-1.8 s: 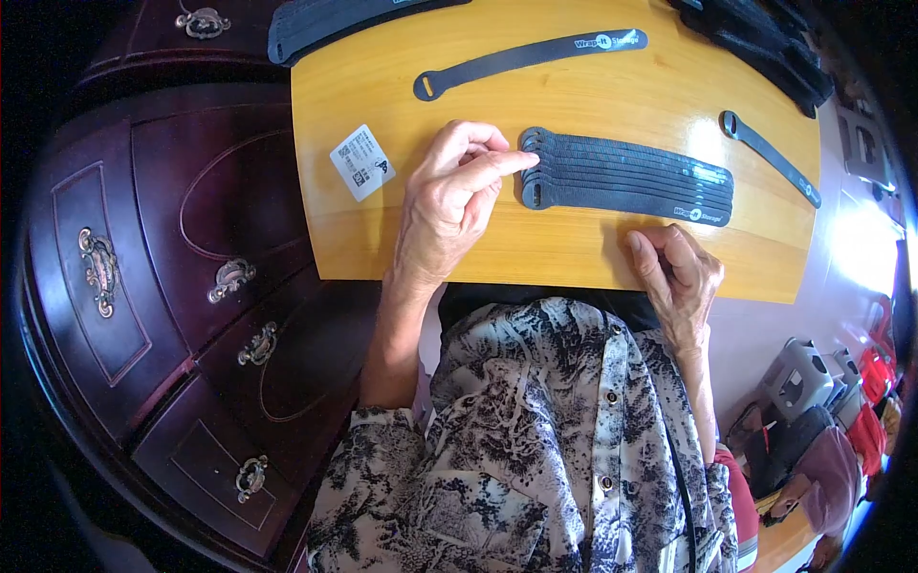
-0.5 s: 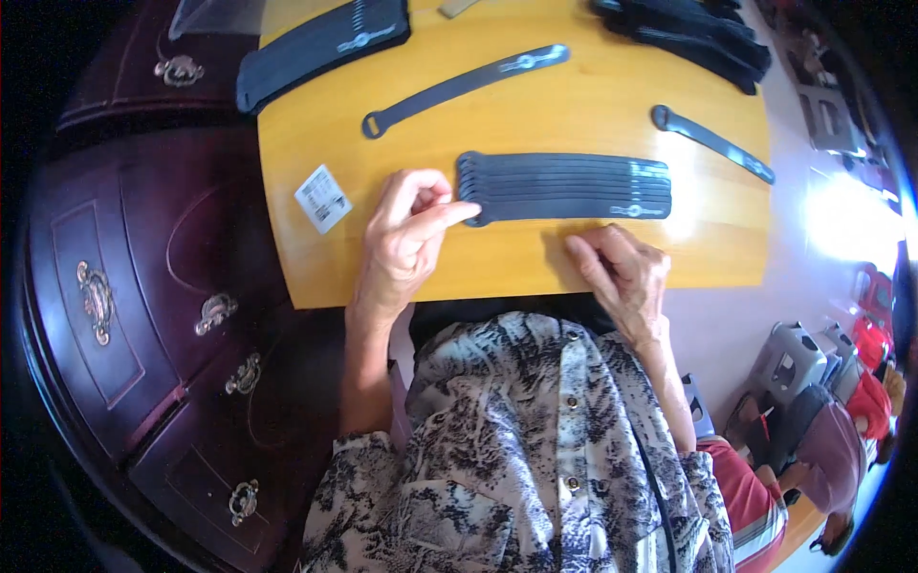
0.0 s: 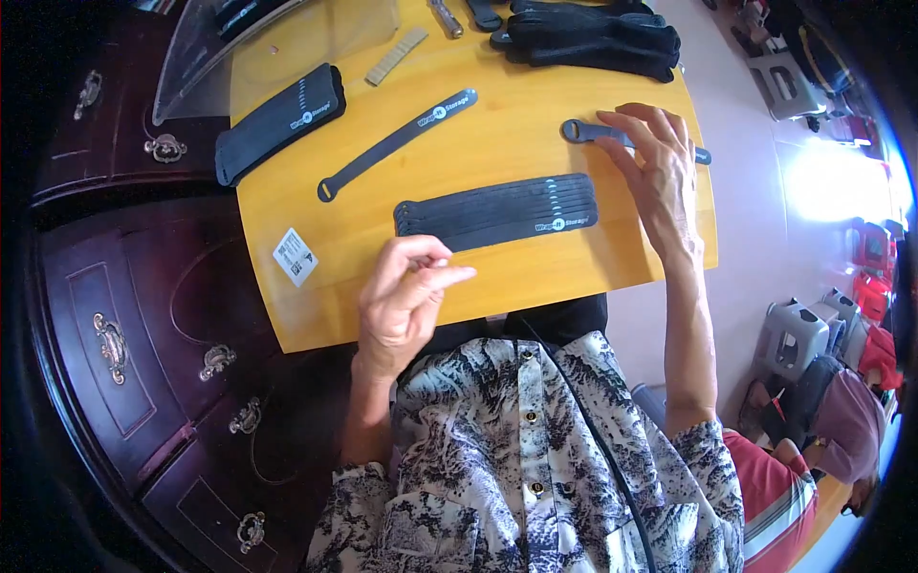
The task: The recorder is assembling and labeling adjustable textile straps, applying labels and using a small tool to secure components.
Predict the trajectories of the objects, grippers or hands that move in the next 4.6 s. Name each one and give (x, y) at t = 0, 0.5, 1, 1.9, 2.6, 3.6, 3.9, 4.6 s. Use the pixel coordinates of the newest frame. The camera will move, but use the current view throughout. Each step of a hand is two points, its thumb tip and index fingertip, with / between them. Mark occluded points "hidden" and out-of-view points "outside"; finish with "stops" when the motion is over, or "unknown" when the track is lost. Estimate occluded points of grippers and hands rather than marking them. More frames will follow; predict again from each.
black hook-and-loop strap with logo: (631, 139) (645, 161) (553, 284) (510, 252) stops
left hand: (439, 276)/(467, 268) (492, 279)/(522, 272) (489, 295)/(489, 283) (417, 285)/(422, 272) (417, 274)/(406, 273) (417, 265)/(407, 274) stops
right hand: (606, 141)/(608, 119) (606, 154)/(610, 148) (521, 285)/(527, 271) (604, 246)/(600, 246) (615, 239)/(623, 246) (618, 230)/(624, 240) (618, 231)/(624, 239) (612, 234)/(618, 245)

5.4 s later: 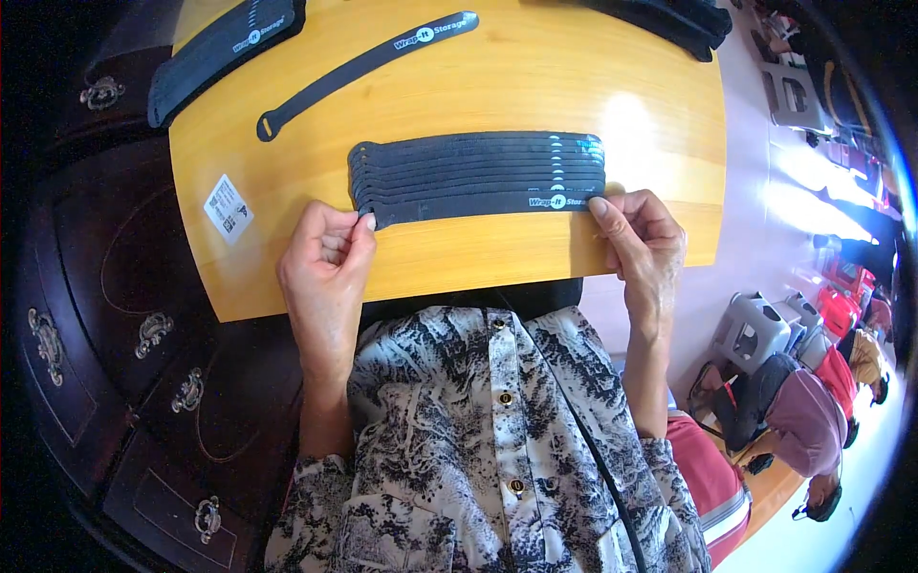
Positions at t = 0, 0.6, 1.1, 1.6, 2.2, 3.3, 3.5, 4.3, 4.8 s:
black hook-and-loop strap with logo: (361, 66) (361, 66) (361, 66) (361, 66) (361, 66) (369, 67) (371, 75) (484, 213) (484, 209)
left hand: (368, 219)/(356, 233) (368, 220)/(355, 232) (368, 221)/(354, 234) (366, 214)/(350, 228) (429, 192)/(425, 188) (288, 127)/(271, 106) (285, 129)/(269, 116) (372, 231)/(371, 218) (373, 226)/(363, 222)
right hand: (598, 200)/(606, 219) (596, 198)/(604, 218) (597, 196)/(604, 215) (594, 184)/(618, 193) (450, 184)/(457, 191) (461, 44)/(454, 12) (469, 56)/(464, 32) (599, 218)/(595, 219) (610, 213)/(612, 222)

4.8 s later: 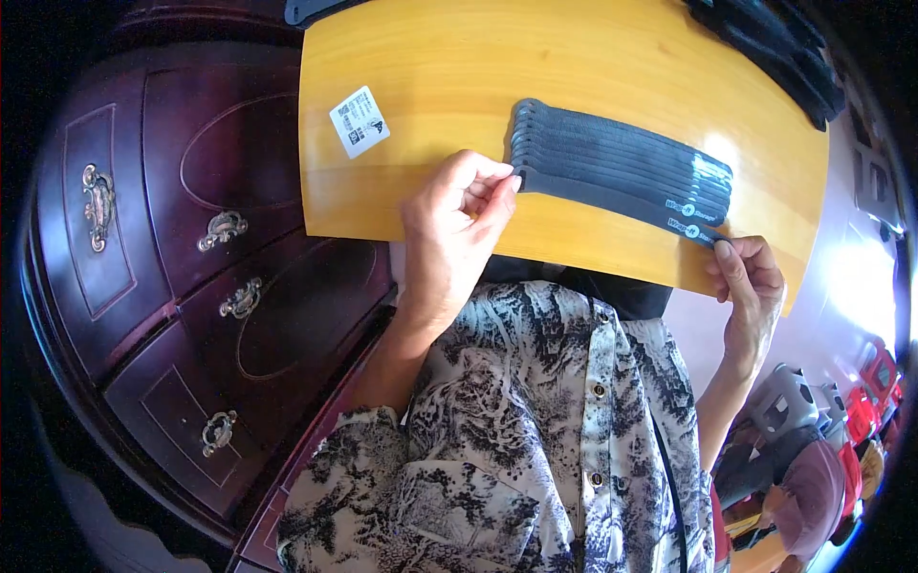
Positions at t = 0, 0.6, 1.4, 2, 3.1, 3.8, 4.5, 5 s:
black hook-and-loop strap with logo: (620, 202) (621, 202) (625, 204) (628, 205) (620, 188) (641, 191) stops
small tan cardboard strip: outside outside outside outside outside outside outside (511, 124)
left hand: (512, 183)/(505, 176) (517, 184)/(502, 181) (513, 180)/(501, 177) (508, 180)/(497, 178) (517, 168)/(502, 158) (573, 169)/(569, 173) outside (491, 150)/(487, 123)
right hand: (725, 243)/(723, 252) (726, 241)/(727, 251) (723, 237)/(722, 249) (715, 231)/(719, 245) (709, 208)/(723, 218) (710, 177)/(688, 208) outside unknown

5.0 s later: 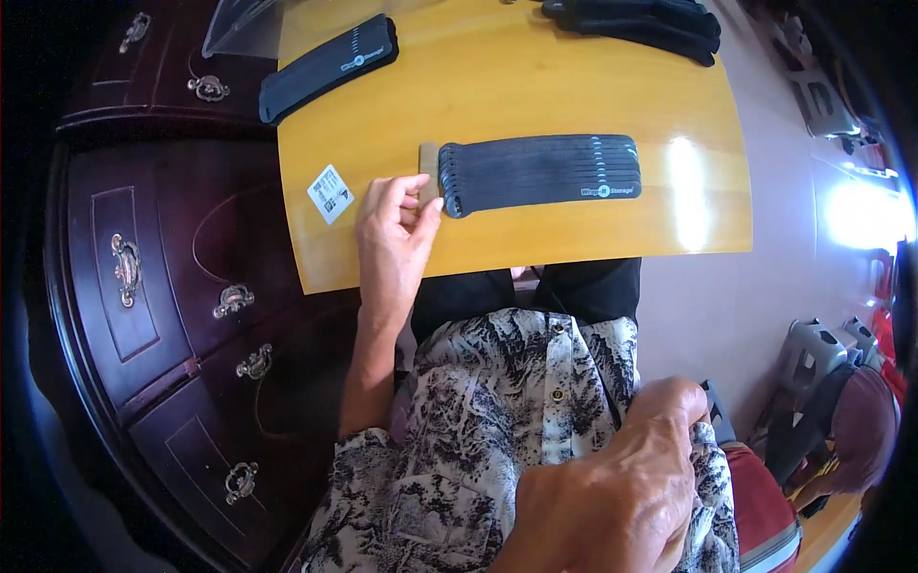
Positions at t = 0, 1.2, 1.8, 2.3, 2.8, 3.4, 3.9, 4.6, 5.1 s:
small tan cardboard strip: (429, 175) (435, 158) (488, 20) (469, 25) stops
left hand: (434, 203)/(424, 181) (428, 184)/(433, 153) (479, 50)/(490, 25) outside outside (426, 457)/(446, 436) (539, 179)/(527, 116) (507, 250)/(455, 153) (532, 219)/(515, 137)

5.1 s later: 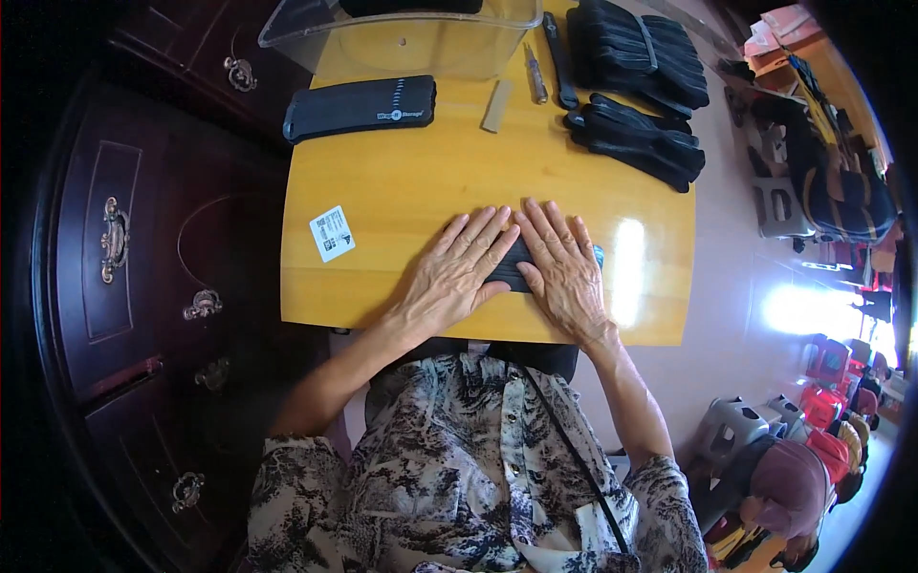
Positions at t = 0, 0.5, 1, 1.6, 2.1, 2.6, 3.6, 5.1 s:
sheet of overlapping black straps: (514, 264) (514, 264) (520, 260) (528, 265) (538, 271) (516, 285) (473, 326) (439, 281)
left hand: (507, 294)/(512, 222) (556, 302)/(565, 236) (557, 295)/(567, 230) unknown
right hand: (519, 266)/(522, 213) (581, 293)/(600, 237) (583, 285)/(596, 239) (584, 273)/(594, 265) (579, 318)/(573, 295) (538, 349)/(534, 323) (504, 413)/(490, 426) (522, 285)/(514, 262)

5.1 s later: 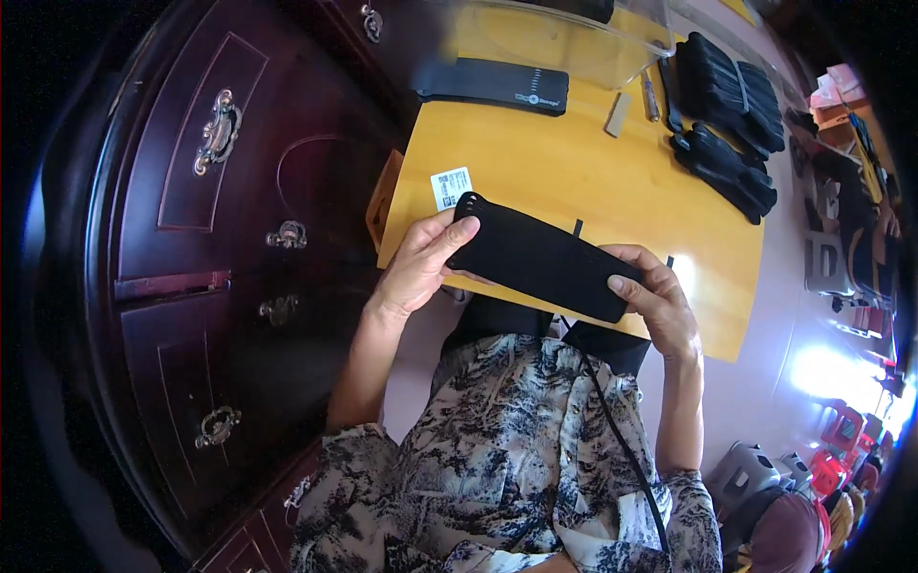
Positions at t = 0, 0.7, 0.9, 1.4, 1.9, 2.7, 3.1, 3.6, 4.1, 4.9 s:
sheet of overlapping black straps: (542, 259) (513, 119) (504, 98) (511, 104) (513, 111) (518, 102) stops
small bunch of black straps: hidden hidden hidden hidden hidden hidden hidden (744, 186) (729, 177) (747, 127)
left hand: (466, 222)/(486, 213) (443, 114)/(443, 105) (434, 84)/(430, 85) (449, 93)/(441, 93) (449, 101)/(438, 99) (450, 89)/(427, 71) (546, 157)/(555, 116) (594, 145)/(597, 113) (761, 215)/(770, 200) (787, 129)/(783, 132)
right hand: (613, 279)/(607, 258) (598, 139)/(605, 143) (581, 115)/(590, 126) (581, 111)/(594, 120) (577, 120)/(597, 122) (614, 136)/(624, 142) (705, 216)/(697, 219) (774, 251)/(783, 242) (751, 239)/(759, 231) (751, 239)/(758, 228)

